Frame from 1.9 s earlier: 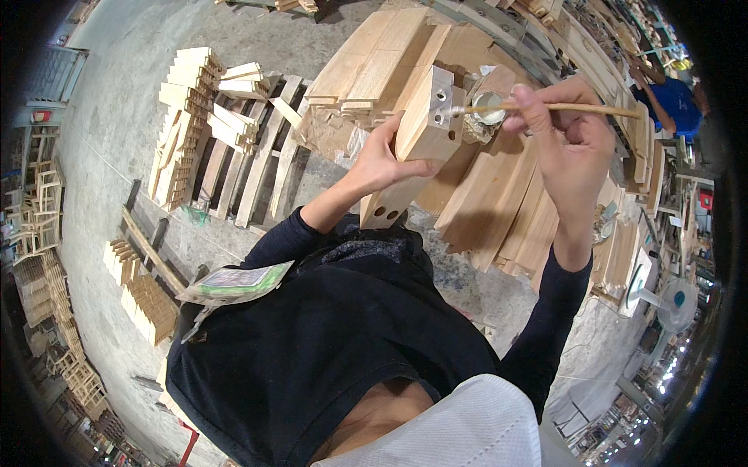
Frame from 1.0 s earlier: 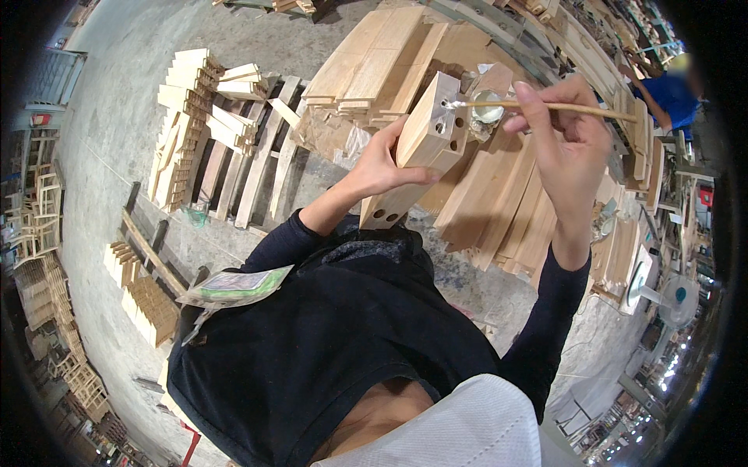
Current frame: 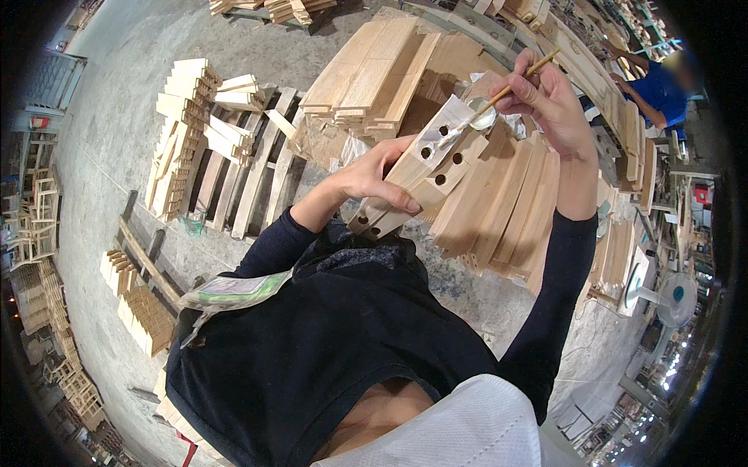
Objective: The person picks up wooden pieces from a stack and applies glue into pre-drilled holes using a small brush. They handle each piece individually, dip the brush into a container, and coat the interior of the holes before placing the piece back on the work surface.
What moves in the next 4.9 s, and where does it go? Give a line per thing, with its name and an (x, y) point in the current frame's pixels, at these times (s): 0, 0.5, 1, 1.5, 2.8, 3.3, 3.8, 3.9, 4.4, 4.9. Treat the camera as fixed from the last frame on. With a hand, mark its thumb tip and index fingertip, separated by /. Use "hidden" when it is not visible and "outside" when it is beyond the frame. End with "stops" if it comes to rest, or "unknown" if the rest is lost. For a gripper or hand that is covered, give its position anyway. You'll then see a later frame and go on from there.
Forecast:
pair of drilled wooden pieces: (416, 172) (416, 174) (413, 170) (395, 157) (394, 155) (399, 157) (404, 162) stops
thin wooden glue brush: (510, 89) (510, 92) (529, 86) (518, 130) (490, 140) (500, 133) (496, 132) (495, 134) (492, 168) (487, 170)
left hand: (416, 212)/(442, 153) (414, 215)/(441, 155) (412, 209)/(437, 156) (399, 177)/(413, 147) (401, 171)/(407, 148) (402, 175)/(409, 148) (407, 184)/(414, 144) (409, 185)/(415, 145) (408, 186)/(416, 157) (412, 191)/(415, 142)
right hand: (516, 78)/(516, 81) (532, 79)/(535, 72) (560, 87)/(556, 83) (517, 125)/(519, 128) (501, 145)/(494, 141) (521, 137)/(513, 133) (511, 138)/(510, 138) (509, 143)/(511, 142) (509, 173)/(513, 178) (507, 174)/(508, 187)

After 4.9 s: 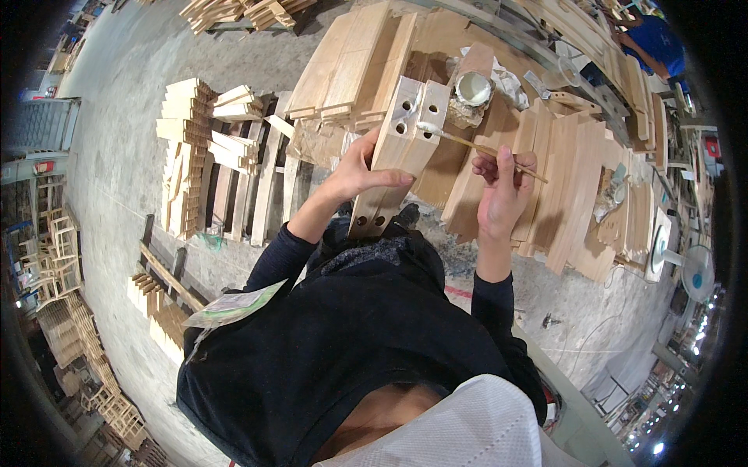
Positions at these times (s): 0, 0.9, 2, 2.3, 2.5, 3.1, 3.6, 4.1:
pair of drilled wooden pieces: (400, 158) (399, 155) (396, 151) (398, 154) (395, 152) (389, 152) (381, 152) (357, 109)
thin wooden glue brush: (484, 149) (523, 114) (523, 92) (502, 84) (502, 87) (502, 109) (465, 120) (461, 110)
left hand: (407, 183)/(406, 130) (412, 181)/(405, 130) (414, 170)/(403, 125) (416, 172)/(405, 128) (414, 173)/(403, 127) (396, 179)/(396, 125) (384, 177)/(394, 139) (367, 118)/(365, 88)
right hand: (505, 150)/(509, 164) (548, 114)/(546, 117) (503, 82)/(513, 94) (477, 76)/(487, 88) (483, 78)/(496, 90) (525, 105)/(524, 116) (473, 136)/(472, 125) (462, 133)/(456, 118)

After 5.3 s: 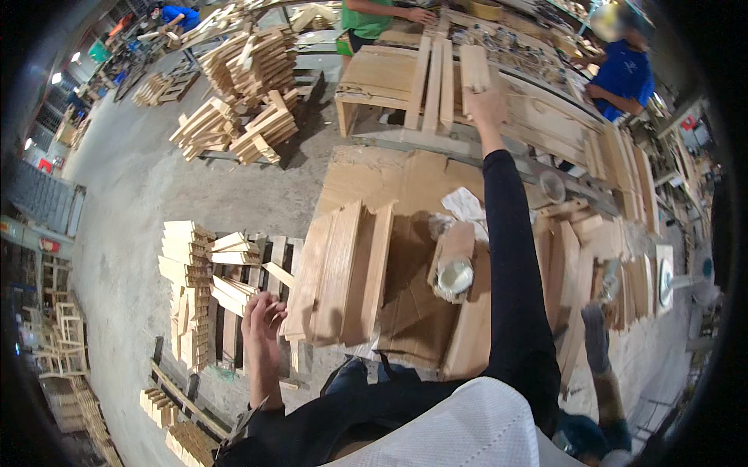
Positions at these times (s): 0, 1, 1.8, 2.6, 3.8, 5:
pair of drilled wooden pieces: (475, 72) (441, 70) (447, 70) hidden hidden hidden
thin wooden glue brush: hidden hidden hidden (460, 305) (390, 309) hidden
pair of drilled wooden pieces: hidden hidden hidden hidden (316, 258) (385, 323)
left hand: (260, 302)/(266, 294) (268, 313)/(272, 305) (264, 314)/(266, 305) (347, 305)/(316, 271) (298, 289)/(283, 285) (381, 363)/(386, 309)
right hand: (466, 90)/(483, 92) (424, 84)/(449, 83) (431, 84)/(463, 84) (443, 281)/(444, 264) (356, 329)/(364, 307) (425, 345)/(456, 310)

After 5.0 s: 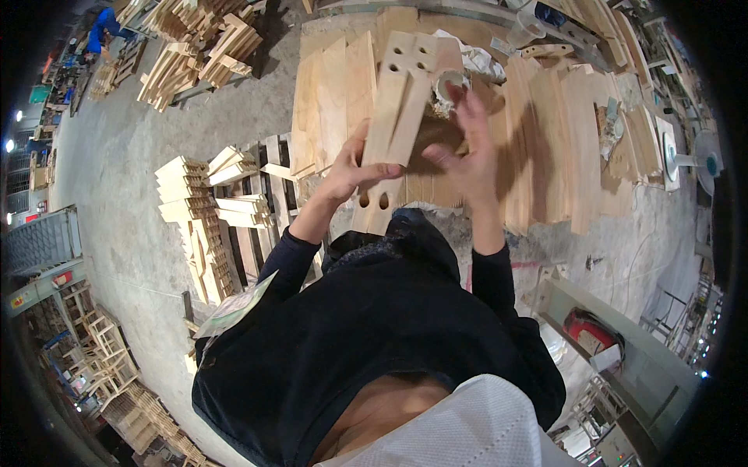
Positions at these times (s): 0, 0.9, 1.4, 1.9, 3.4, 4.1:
thin wooden glue brush: hidden (487, 102) (476, 115) (480, 113) (479, 111) (476, 127)
pair of drilled wooden pieces: (392, 131) (375, 126) (370, 126) (369, 132) (391, 155) (388, 156)
left hand: (398, 173)/(389, 122) (388, 150)/(390, 121) (382, 150)/(390, 128) (380, 152)/(386, 131) (400, 189)/(394, 142) (398, 188)/(390, 146)
right hand: (439, 131)/(461, 94) (484, 97)/(488, 103) (482, 113)/(478, 113) (490, 117)/(485, 116) (507, 115)/(510, 115) (510, 124)/(513, 138)

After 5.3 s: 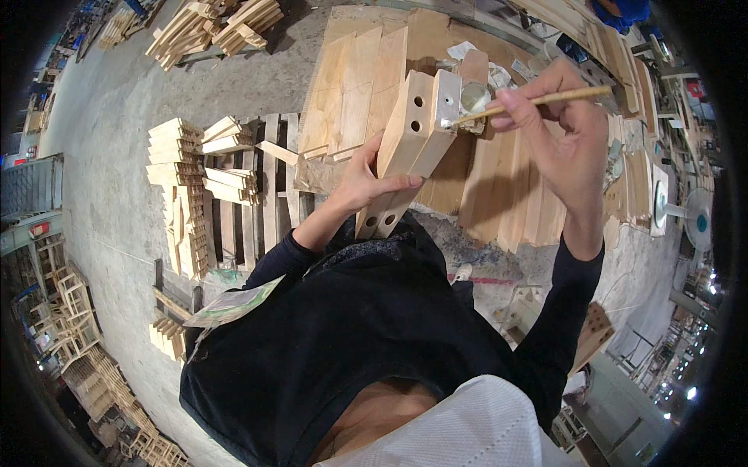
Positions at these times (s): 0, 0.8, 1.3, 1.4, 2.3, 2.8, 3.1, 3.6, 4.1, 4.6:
thin wooden glue brush: (528, 103) (507, 69) (500, 53) (534, 51) (491, 128) (491, 131) (491, 132) (501, 97) (484, 78) (487, 113)
pair of drilled wooden pieces: (408, 153) (399, 149) (388, 145) (377, 140) (364, 138) (362, 138) (366, 139) (386, 143) (397, 144) (396, 144)
left hand: (418, 183)/(407, 133) (411, 178)/(400, 130) (399, 173)/(390, 128) (386, 165)/(379, 125) (376, 152)/(378, 122) (373, 151)/(378, 123) (378, 152)/(381, 122) (395, 160)/(392, 118) (411, 175)/(403, 120) (413, 178)/(403, 122)
right hand: (511, 96)/(515, 96) (489, 58)/(503, 72) (502, 45)/(511, 50) (543, 51)/(548, 48) (489, 119)/(489, 127) (494, 133)/(489, 128) (501, 135)/(493, 130) (530, 111)/(520, 106) (510, 83)/(507, 83) (503, 116)/(507, 115)

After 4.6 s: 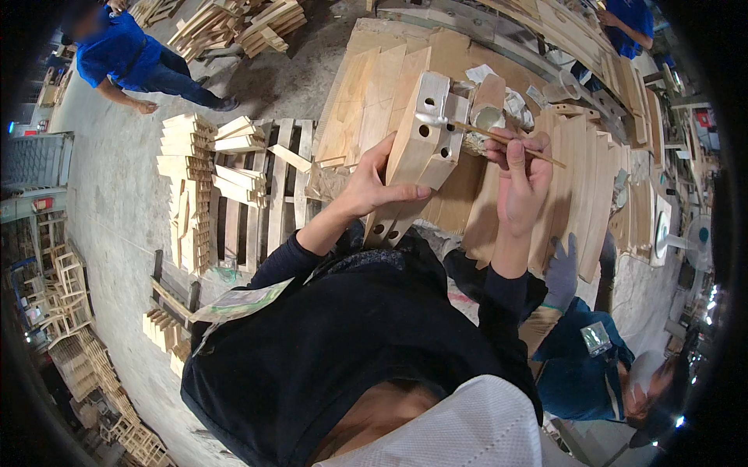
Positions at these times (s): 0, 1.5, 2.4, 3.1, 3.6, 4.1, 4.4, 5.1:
thin wooden glue brush: (503, 139) (497, 98) (520, 95) (522, 85) (530, 75) (485, 145) (435, 169) (406, 164)
pair of drilled wooden pieces: (414, 161) (417, 161) (412, 163) (414, 162) (412, 161) (410, 161) (402, 161) (388, 150)
right hand: (518, 143)/(522, 143) (530, 100)/(526, 108) (491, 91)/(503, 99) (499, 77)/(511, 87) (506, 65)/(522, 76) (507, 157)/(525, 173) (432, 184)/(448, 191) (413, 190)/(409, 197)

